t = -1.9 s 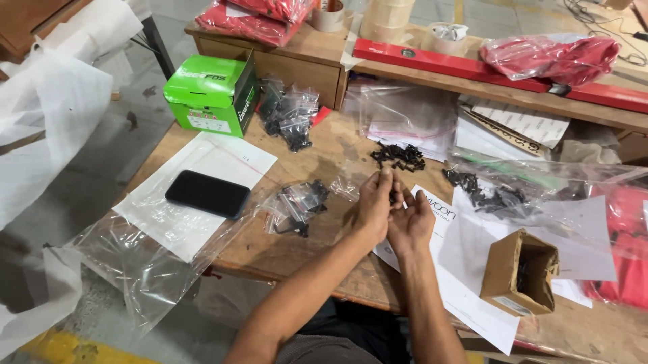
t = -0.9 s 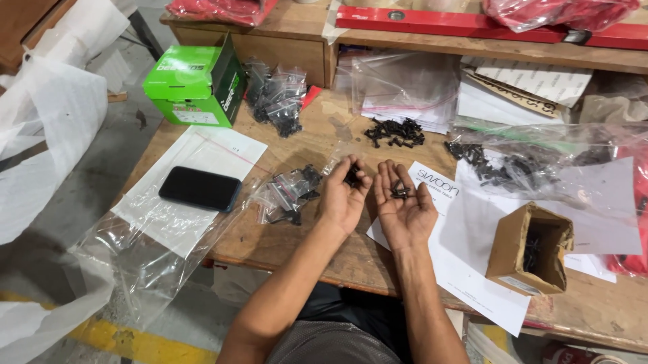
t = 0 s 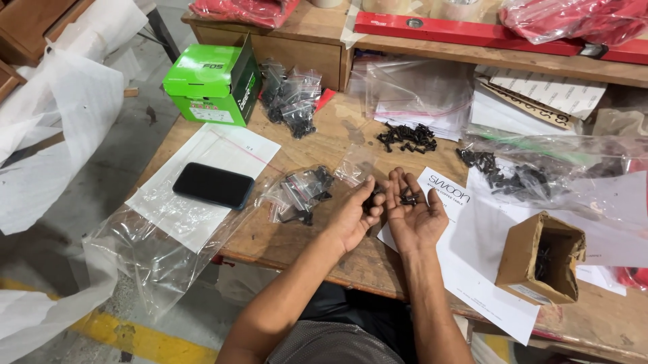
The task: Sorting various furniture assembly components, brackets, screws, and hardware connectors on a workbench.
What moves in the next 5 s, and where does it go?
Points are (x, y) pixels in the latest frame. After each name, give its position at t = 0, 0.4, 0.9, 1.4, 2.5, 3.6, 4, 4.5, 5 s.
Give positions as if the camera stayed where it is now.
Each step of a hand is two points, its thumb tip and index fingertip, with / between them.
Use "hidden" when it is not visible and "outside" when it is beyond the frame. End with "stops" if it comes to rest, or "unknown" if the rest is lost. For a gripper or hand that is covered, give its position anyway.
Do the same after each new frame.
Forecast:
left hand: (371, 179)/(385, 187) (396, 181)/(407, 189) (384, 182)/(394, 185) (391, 177)/(403, 174) (384, 180)/(393, 186) (381, 183)/(396, 177) (374, 174)/(400, 181) (391, 190)/(401, 178) (386, 180)/(403, 178)

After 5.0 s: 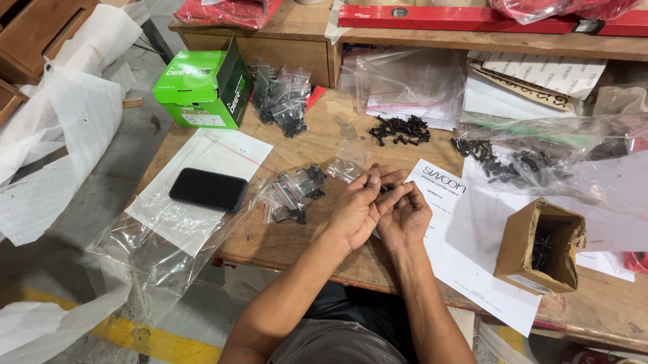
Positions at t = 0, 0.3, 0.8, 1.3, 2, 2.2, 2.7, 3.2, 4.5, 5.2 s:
handful of black screws: (385, 191) (388, 190) (396, 199) (393, 196) (391, 199) (391, 200) (410, 205) (406, 204) (405, 204) (387, 205)
small clear zip bag: (347, 162) (347, 162) (347, 162) (347, 162) (347, 162) (347, 162) (347, 162) (348, 162) (346, 158) (370, 180)
left hand: (375, 175)/(392, 172) (378, 174)/(395, 170) (374, 167)/(386, 154) (387, 182)/(389, 147) (390, 164)/(408, 149) (384, 165)/(404, 147) (360, 180)/(359, 153) (343, 174)/(346, 156) (352, 175)/(351, 167) (370, 188)/(367, 167)
right hand: (414, 185)/(402, 180) (411, 185)/(402, 183) (413, 183)/(392, 172) (410, 185)/(391, 177) (408, 186)/(397, 182) (406, 186)/(394, 182) (412, 184)/(405, 183) (408, 184)/(400, 183) (407, 183)/(398, 182) (385, 186)/(378, 189)

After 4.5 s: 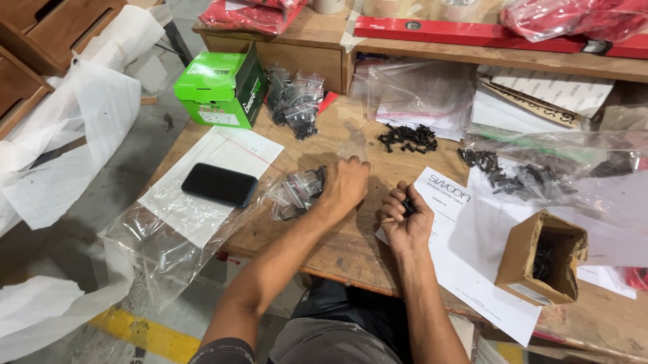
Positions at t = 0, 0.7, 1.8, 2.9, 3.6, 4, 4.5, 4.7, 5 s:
handful of black screws: (409, 206) (392, 206) (389, 205) (386, 206) stops
small clear zip bag: (354, 158) (377, 178) (377, 178) (366, 179) (365, 175) (366, 177) stops
left hand: (359, 177)/(358, 169) (376, 188)/(374, 169) (369, 181)/(366, 177) (366, 187)/(363, 161) (366, 183)/(355, 175) (371, 188)/(358, 171) (366, 185)/(360, 172) (369, 188)/(361, 173) (372, 190)/(361, 174)
right hand: (412, 186)/(403, 185) (391, 188)/(384, 191) (388, 187)/(377, 189) (385, 187)/(372, 189) (384, 187)/(371, 188) (382, 188)/(371, 189) (383, 188)/(371, 189) (383, 189)/(371, 190) (383, 189)/(374, 195)

